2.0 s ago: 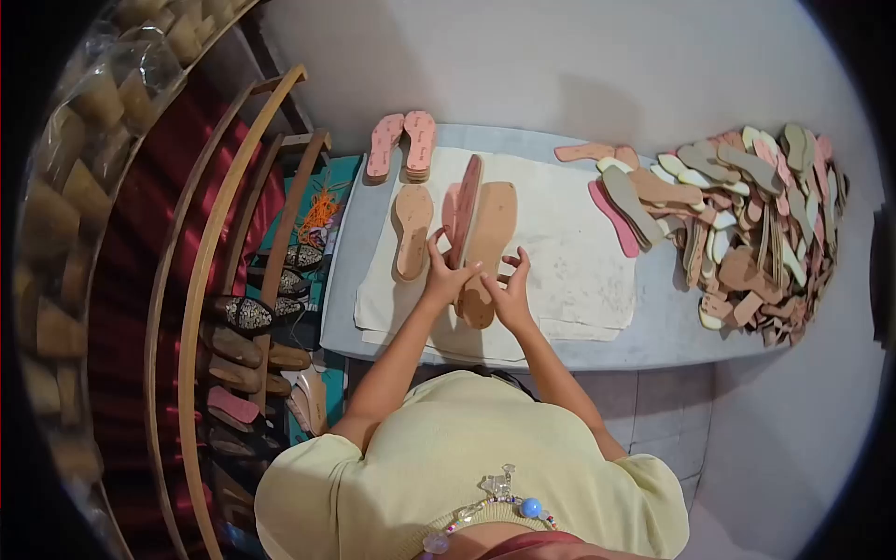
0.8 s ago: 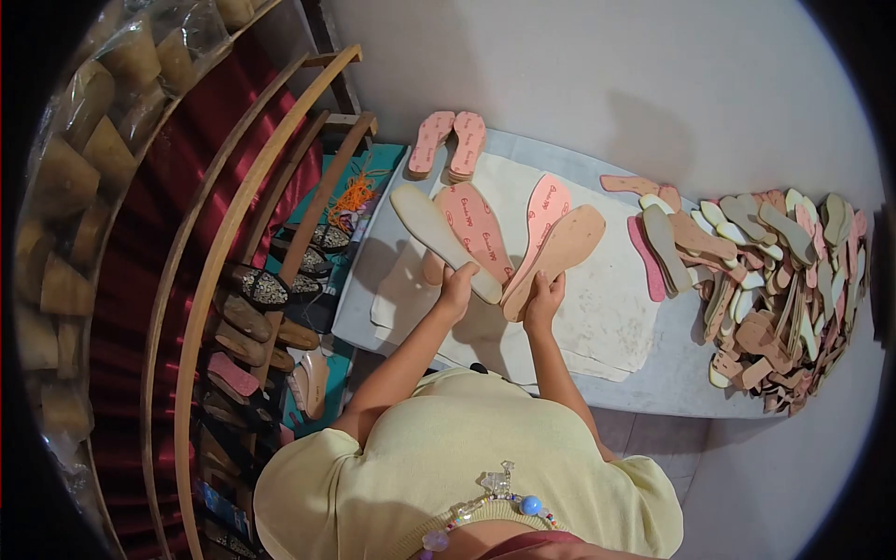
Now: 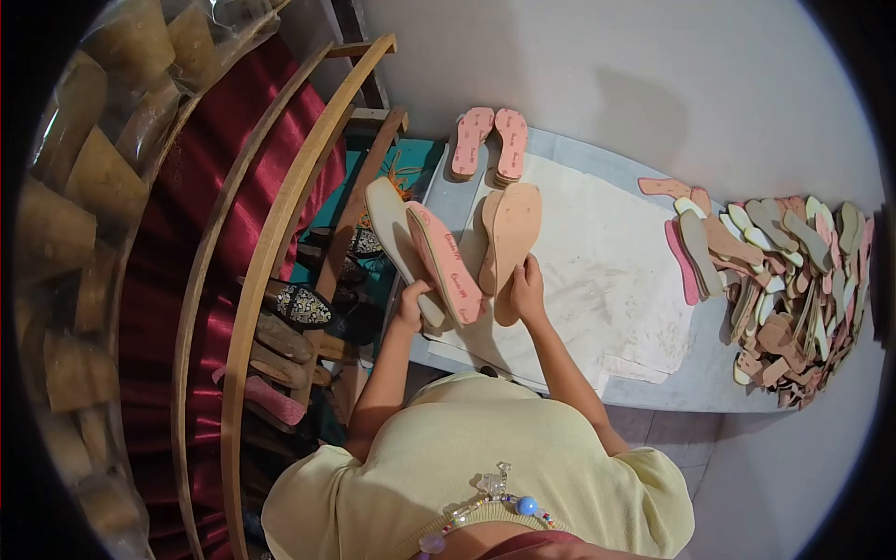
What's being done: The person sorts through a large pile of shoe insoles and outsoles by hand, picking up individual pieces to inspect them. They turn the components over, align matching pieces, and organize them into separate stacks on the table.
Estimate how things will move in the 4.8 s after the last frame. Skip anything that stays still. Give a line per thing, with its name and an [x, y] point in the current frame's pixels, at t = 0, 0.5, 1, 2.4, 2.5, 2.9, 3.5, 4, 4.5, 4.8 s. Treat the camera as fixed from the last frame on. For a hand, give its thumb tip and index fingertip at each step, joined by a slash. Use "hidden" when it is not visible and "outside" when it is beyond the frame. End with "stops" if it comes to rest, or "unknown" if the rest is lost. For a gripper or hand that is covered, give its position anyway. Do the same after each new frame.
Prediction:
tan insole bundle: [512, 248] [499, 240] [499, 240] [499, 240] [499, 240] [498, 224] [500, 229] [497, 226] stops
tan insole: [490, 238] [447, 221] [444, 225] [441, 221] [441, 220] [436, 215] stops
pink printed insole: [447, 262] [395, 269] [388, 276] [393, 279] [393, 278] [401, 274] [413, 270] [410, 266] [421, 248] [456, 228]
grey-backed pink insole: [399, 249] [361, 258] [358, 265] [362, 271] [362, 270] [370, 263] [384, 256] [381, 252] [400, 236] [416, 227]
left hand: [424, 283]/[438, 279] [384, 291]/[392, 291] [379, 299]/[387, 296] [382, 300]/[390, 297] [382, 300]/[391, 297] [389, 293]/[400, 291] [399, 286]/[411, 288] [396, 284]/[409, 283] [421, 265]/[423, 255] [432, 252]/[441, 242]
right hand: [515, 262]/[513, 255] [429, 242]/[469, 222] [431, 244]/[456, 226] [423, 240]/[448, 224] [423, 240]/[448, 225] [465, 232]/[499, 214] [487, 254]/[519, 233] [484, 251]/[518, 229] [467, 236]/[486, 221] [471, 245]/[482, 228]

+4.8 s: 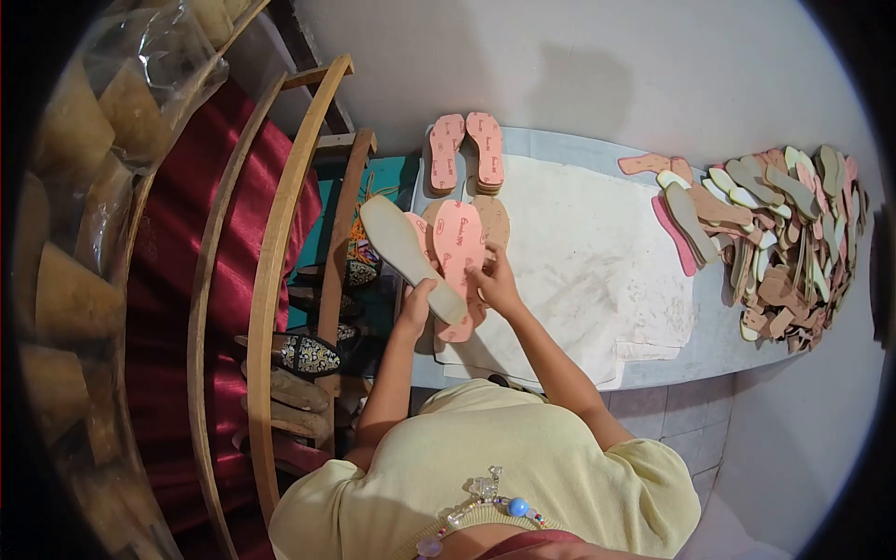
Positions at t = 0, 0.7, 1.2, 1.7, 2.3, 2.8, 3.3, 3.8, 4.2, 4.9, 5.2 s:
pink printed insole: [459, 259] [497, 138] [482, 126] [474, 93] [474, 93] hidden hidden hidden hidden hidden hidden
grey-backed pink insole: [410, 256] [413, 221] [410, 197] [411, 174] [501, 150] [490, 132] [486, 134] [485, 134] hidden hidden hidden
pink printed insole: [419, 235] [444, 230] [438, 211] [432, 182] [432, 182] [440, 157] [437, 164] [440, 168] [481, 146] [484, 143] [488, 138]
left hand: [431, 280]/[438, 266] [432, 249]/[440, 238] [427, 221]/[435, 214] [441, 206]/[438, 197] [433, 185]/[421, 152] [436, 143]/[425, 139] [450, 156]/[421, 146] [453, 160]/[425, 147] [491, 147]/[458, 122] [504, 151]/[468, 127] [514, 163]/[486, 139]
right hand: [469, 265]/[477, 244] [488, 147]/[509, 148] [476, 145]/[499, 139] [437, 170]/[442, 159] [513, 160]/[514, 152] [481, 148]/[505, 138] [481, 150]/[504, 143] [477, 150]/[502, 142] [506, 150]/[523, 145] [549, 216]/[556, 212] [584, 265]/[591, 258]

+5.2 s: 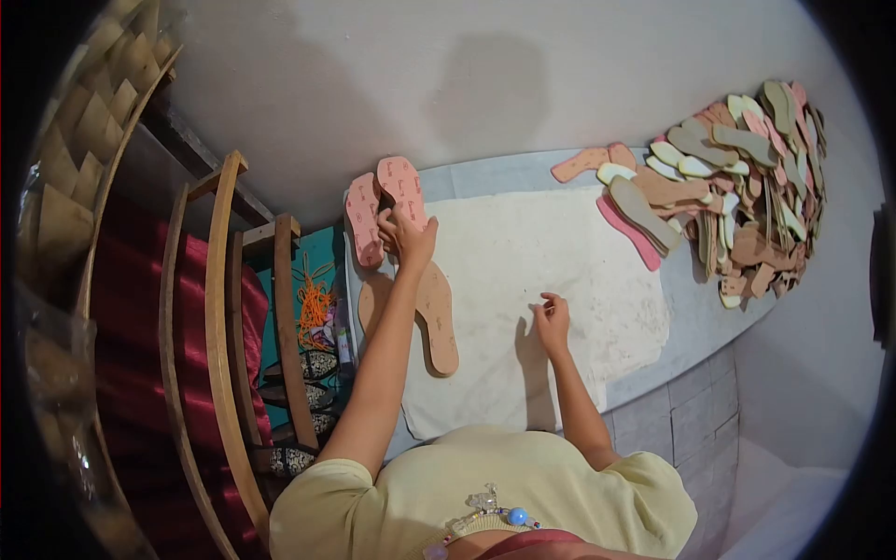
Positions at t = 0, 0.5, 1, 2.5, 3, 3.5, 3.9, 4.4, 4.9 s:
pink speckled insole: [630, 235] [630, 235] [623, 231] hidden [590, 257] hidden hidden hidden hidden
grey-backed pink insole: hidden hidden hidden hidden hidden hidden hidden [559, 275] [508, 276]
grey-backed pink insole: hidden hidden hidden hidden hidden hidden hidden [542, 274] [493, 277]
grey-backed pink insole: [644, 213] [644, 213] [631, 214] [623, 218] [604, 249] [576, 266] [566, 280] [517, 273] [474, 278]
left hand: [434, 223]/[398, 205] [549, 322]/[539, 306] [601, 328]/[594, 321] [593, 307]/[587, 300] [594, 299]/[580, 289] [587, 286]/[580, 280] [593, 306]/[577, 292] [556, 305]/[538, 287] [523, 299]/[501, 290]
right hand: [537, 306]/[543, 295] [635, 271]/[653, 260] [647, 253]/[666, 224] [639, 252]/[651, 238] [608, 297]/[609, 281] [605, 308]/[608, 277] [630, 230]/[640, 213] [567, 292]/[557, 286] [530, 310]/[526, 291]

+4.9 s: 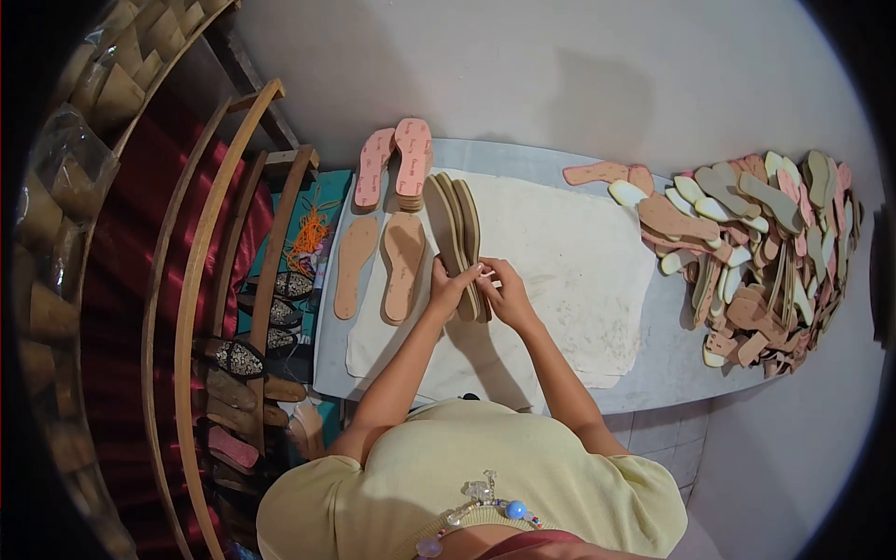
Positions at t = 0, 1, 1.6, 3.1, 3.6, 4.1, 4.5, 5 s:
grey-backed pink insole: [470, 241] [398, 193] [398, 197] [427, 185] [406, 147] [404, 149] [406, 150] [393, 148]
grey-backed pink insole: [456, 238] [389, 196] [391, 199] [353, 262] [342, 242] [343, 242] [345, 243] [339, 209]
grey-backed pink insole: [447, 239] [378, 204] [382, 209] [330, 248] [322, 234] [324, 236] [326, 236] [328, 215]
left hand: [477, 266]/[463, 255] [409, 222]/[390, 214] [410, 224]/[391, 216] [361, 281]/[370, 274] [349, 262]/[357, 256] [351, 260]/[358, 253] [351, 261]/[357, 252] [358, 236]/[360, 231]
right hand: [481, 279]/[484, 260] [492, 188]/[516, 183] [490, 185]/[516, 180] [417, 200]/[451, 192] [398, 163]/[430, 153] [395, 163]/[427, 151] [396, 164]/[428, 151] [356, 211]/[374, 185]

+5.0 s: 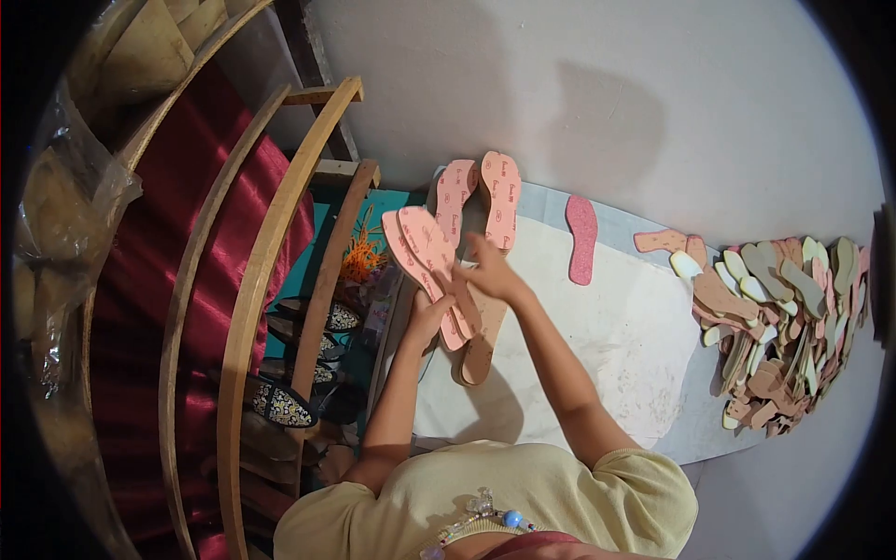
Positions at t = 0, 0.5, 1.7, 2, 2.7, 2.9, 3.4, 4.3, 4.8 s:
grey-backed pink insole: [438, 266] [508, 185] [499, 188] [501, 191] hidden hidden hidden hidden hidden
grey-backed pink insole: [414, 263] [436, 267] [440, 260] [458, 233] [503, 190] stops
left hand: [451, 296]/[451, 288] [439, 268]/[444, 260] [440, 268]/[441, 259] [451, 246]/[458, 236] [446, 269]/[456, 265] [445, 270]/[455, 266] [445, 276]/[454, 270] [635, 355]/[635, 350] [679, 387]/[670, 377]
right hand: [453, 267]/[470, 236] [492, 198]/[522, 187] [474, 204]/[500, 183] [468, 265]/[471, 224] [490, 201]/[514, 191] [490, 206]/[512, 192] [495, 206]/[518, 195] [626, 398]/[638, 385] [716, 344]/[735, 327]

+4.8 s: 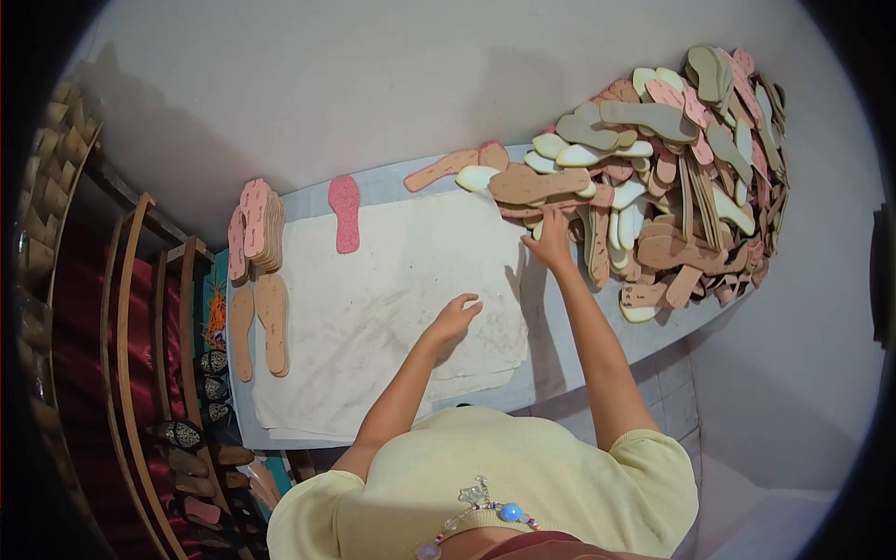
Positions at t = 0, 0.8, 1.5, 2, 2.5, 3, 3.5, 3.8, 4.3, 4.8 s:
pink speckled insole: hidden hidden hidden [448, 272] [346, 318] [287, 337] [287, 299] [336, 225] [342, 205] [342, 207]
bunch of pink, tan and cream insoles: [538, 185] [537, 182] [544, 134] [454, 224] [335, 286] [272, 308] [253, 315] [240, 286] [247, 280] [250, 281]
left hand: [481, 305]/[477, 298] [465, 280]/[464, 280] [457, 283]/[457, 281] [434, 289]/[443, 267] [349, 318]/[357, 304] [296, 360]/[305, 334] [264, 331]/[264, 312] [247, 297]/[249, 281] [234, 288]/[250, 273] [236, 289]/[252, 274]
right hand: [527, 237]/[543, 206] [535, 198]/[530, 171] [542, 156]/[554, 130] [488, 263]/[451, 261] [376, 334]/[388, 298] [293, 370]/[306, 325] [285, 324]/[297, 298] [328, 240]/[355, 232] [333, 214]/[354, 206] [337, 217]/[355, 209]

